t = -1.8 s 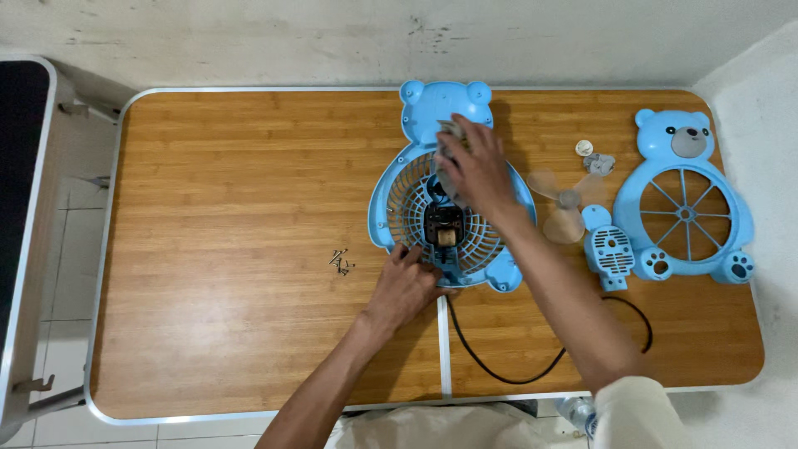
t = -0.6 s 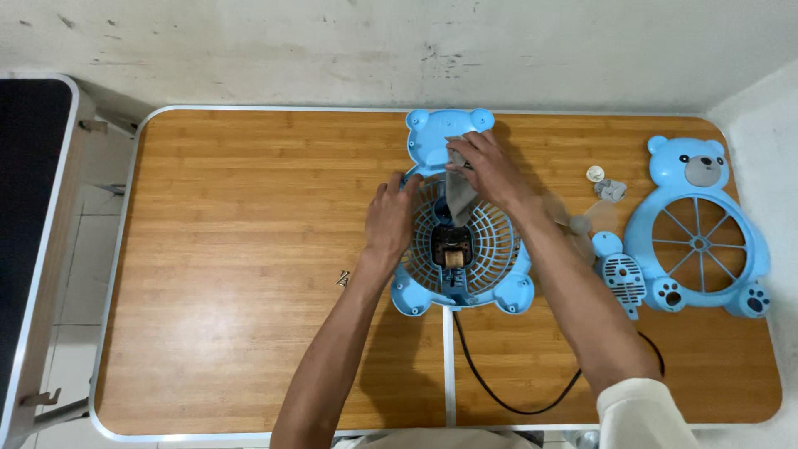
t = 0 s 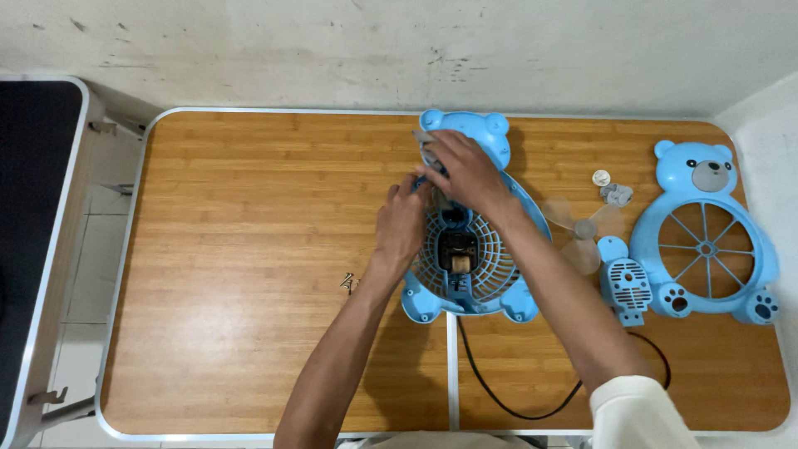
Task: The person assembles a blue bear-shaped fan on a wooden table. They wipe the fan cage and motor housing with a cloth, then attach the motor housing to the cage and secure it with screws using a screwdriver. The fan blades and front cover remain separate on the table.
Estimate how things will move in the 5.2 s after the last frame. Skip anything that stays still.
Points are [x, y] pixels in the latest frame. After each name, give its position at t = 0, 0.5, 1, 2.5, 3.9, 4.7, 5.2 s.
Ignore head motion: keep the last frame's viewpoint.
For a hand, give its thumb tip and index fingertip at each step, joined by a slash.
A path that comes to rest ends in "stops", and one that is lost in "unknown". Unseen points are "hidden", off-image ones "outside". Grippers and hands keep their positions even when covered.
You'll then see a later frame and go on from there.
gray and blue cloth: [430, 152] [446, 166] [457, 159] [462, 139] [519, 170] [520, 224] [528, 221]
right hand: [421, 169]/[429, 151] [451, 154]/[447, 133] [456, 146]/[463, 146] [452, 139]/[462, 127] [518, 208]/[513, 184] [522, 225]/[522, 208] [520, 222]/[543, 201]

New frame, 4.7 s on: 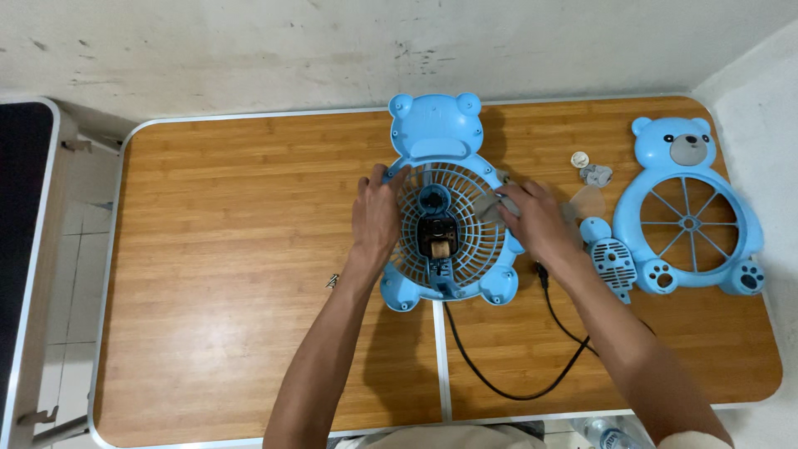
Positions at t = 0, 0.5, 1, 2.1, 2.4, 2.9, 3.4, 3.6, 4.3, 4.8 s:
blue bear-shaped fan cage with motor: [439, 212] [440, 211] [445, 214] [443, 198] [444, 195] [461, 194] stops
gray and blue cloth: [496, 207] [504, 203] [515, 205] [479, 276] [514, 268] [637, 290] [623, 292] [615, 299] [598, 299] [620, 266]
blue slotted motor housing cover: [612, 264] [612, 264] [612, 264] [612, 264] [612, 264] [612, 264] [612, 264] [612, 264] [614, 255] [584, 256]
left hand: [382, 202]/[406, 166] [386, 200]/[409, 165] [413, 217]/[415, 191] [404, 294]/[409, 250] [406, 295]/[411, 247] [430, 281]/[417, 254] [545, 288]/[547, 266] [575, 268]/[573, 242] [611, 262]/[592, 230] [579, 272]/[579, 245]
right hand: [499, 208]/[497, 191] [496, 205]/[518, 182] [514, 206]/[529, 197] [489, 294]/[486, 272] [514, 278]/[523, 257] [652, 268]/[655, 290] [636, 289]/[647, 278] [628, 289]/[635, 278] [612, 278]/[620, 269] [630, 257]/[637, 243]

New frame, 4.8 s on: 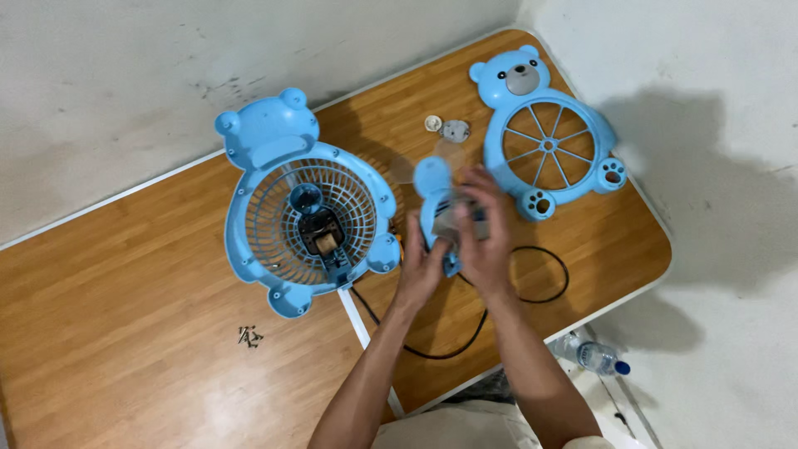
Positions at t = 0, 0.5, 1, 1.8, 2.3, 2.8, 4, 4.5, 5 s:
gray and blue cloth: [459, 218] [364, 258] [342, 263] [329, 297] [339, 262] [338, 280] [340, 270] [350, 293] [348, 274]
blue slotted motor housing cover: [440, 218] [374, 249] [362, 271] [353, 271] [367, 299] [356, 301] [365, 331] [378, 339] [357, 336]
left hand: [447, 233]/[441, 208] [367, 258]/[372, 227] [349, 273]/[354, 240] [356, 285]/[358, 256] [345, 286]/[357, 260] [330, 285]/[343, 259] [345, 301]/[368, 305] [356, 311]/[379, 306] [345, 316]/[364, 294]
right hand: [461, 207]/[464, 191] [373, 265]/[359, 243] [347, 267]/[336, 244] [333, 305]/[319, 278] [347, 270]/[334, 249] [335, 279]/[322, 265] [325, 270]/[325, 261] [347, 312]/[348, 291] [341, 280]/[340, 255]

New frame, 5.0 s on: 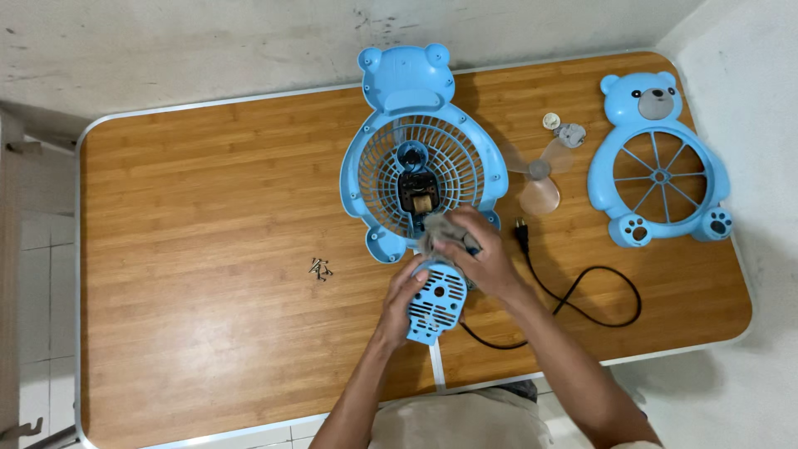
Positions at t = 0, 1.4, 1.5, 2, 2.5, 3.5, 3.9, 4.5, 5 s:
gray and blue cloth: [445, 236] [455, 232] [438, 260] [440, 250] [431, 228] [400, 248] [424, 241] [434, 242] [426, 226]
blue slotted motor housing cover: [436, 297] [440, 281] [432, 277] [437, 276] [432, 257] [415, 251] [424, 249] [430, 259] [428, 253]
left hand: [426, 275]/[442, 261] [408, 255]/[439, 245] [411, 256]/[439, 249] [423, 265]/[446, 258] [417, 241]/[416, 205] [399, 227]/[427, 210] [404, 241]/[406, 194] [405, 248]/[415, 203] [414, 254]/[422, 218]
right hand: [438, 240]/[443, 216] [438, 234]/[444, 220] [425, 267]/[432, 255] [431, 248]/[440, 234] [433, 236]/[431, 205] [409, 239]/[412, 199] [429, 224]/[429, 193] [433, 226]/[437, 207] [422, 239]/[432, 229]

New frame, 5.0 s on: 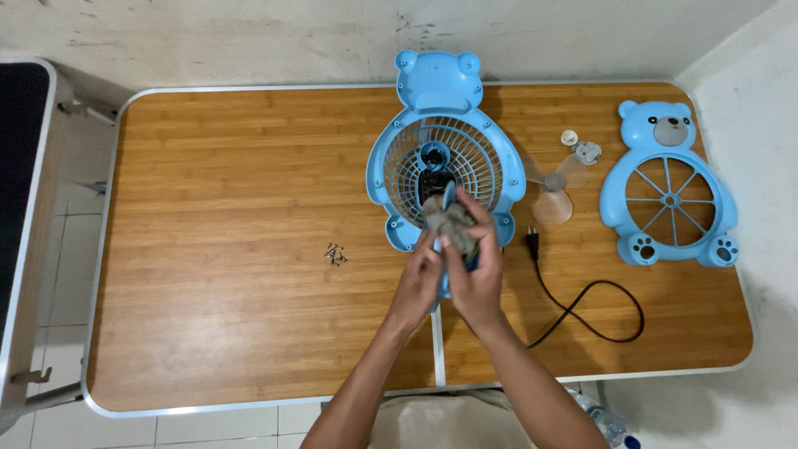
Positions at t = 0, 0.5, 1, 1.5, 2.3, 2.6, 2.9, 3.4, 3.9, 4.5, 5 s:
gray and blue cloth: [450, 224] [407, 244] [431, 237] [439, 246] [463, 245] [447, 264] [458, 256] [469, 242] [458, 244] [456, 246] [480, 249]
blue slotted motor housing cover: [445, 253] [413, 238] [419, 237] [422, 235] [415, 219] [409, 222] [413, 219] [408, 228] [409, 232] [408, 231] [410, 225]
left hand: [433, 252]/[442, 220] [416, 238]/[392, 199] [407, 228]/[404, 198] [412, 221]/[408, 198] [384, 209]/[388, 175] [376, 212]/[376, 177] [395, 211]/[375, 177] [416, 227]/[404, 186] [422, 231]/[391, 194] [419, 230]/[388, 191] [417, 223]/[389, 181]
right hand: [445, 237]/[456, 228] [423, 256]/[421, 242] [432, 250]/[429, 223] [430, 246]/[435, 213] [454, 249]/[462, 224] [430, 262]/[445, 240] [440, 253]/[449, 235] [472, 239]/[472, 234] [454, 250]/[465, 228] [449, 254]/[464, 229] [491, 271]/[487, 242]

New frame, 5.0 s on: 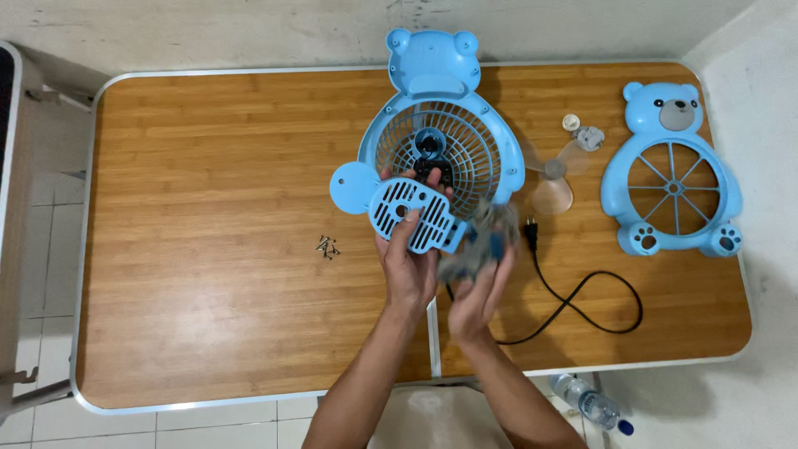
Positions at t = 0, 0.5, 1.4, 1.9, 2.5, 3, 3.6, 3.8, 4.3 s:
gray and blue cloth: [483, 239] [444, 264] [450, 249] [494, 228] [479, 234] [458, 248] [453, 215] [451, 232] [453, 222]
blue slotted motor housing cover: [410, 215] [413, 228] [408, 232] [411, 225] [426, 231] [442, 216] [452, 215] [445, 219] [441, 219]
left hand: [418, 213]/[388, 168] [399, 218]/[398, 185] [388, 224]/[390, 193] [378, 219]/[397, 185] [390, 215]/[410, 194] [438, 209]/[435, 184] [437, 219]/[440, 200] [437, 222]/[432, 193] [436, 208]/[434, 185]
right hand: [494, 262]/[490, 232] [435, 267]/[458, 230] [442, 250]/[445, 228] [499, 229]/[521, 206] [475, 241]/[470, 222] [459, 252]/[469, 241] [454, 223]/[466, 211] [444, 245]/[449, 235] [451, 237]/[442, 217]

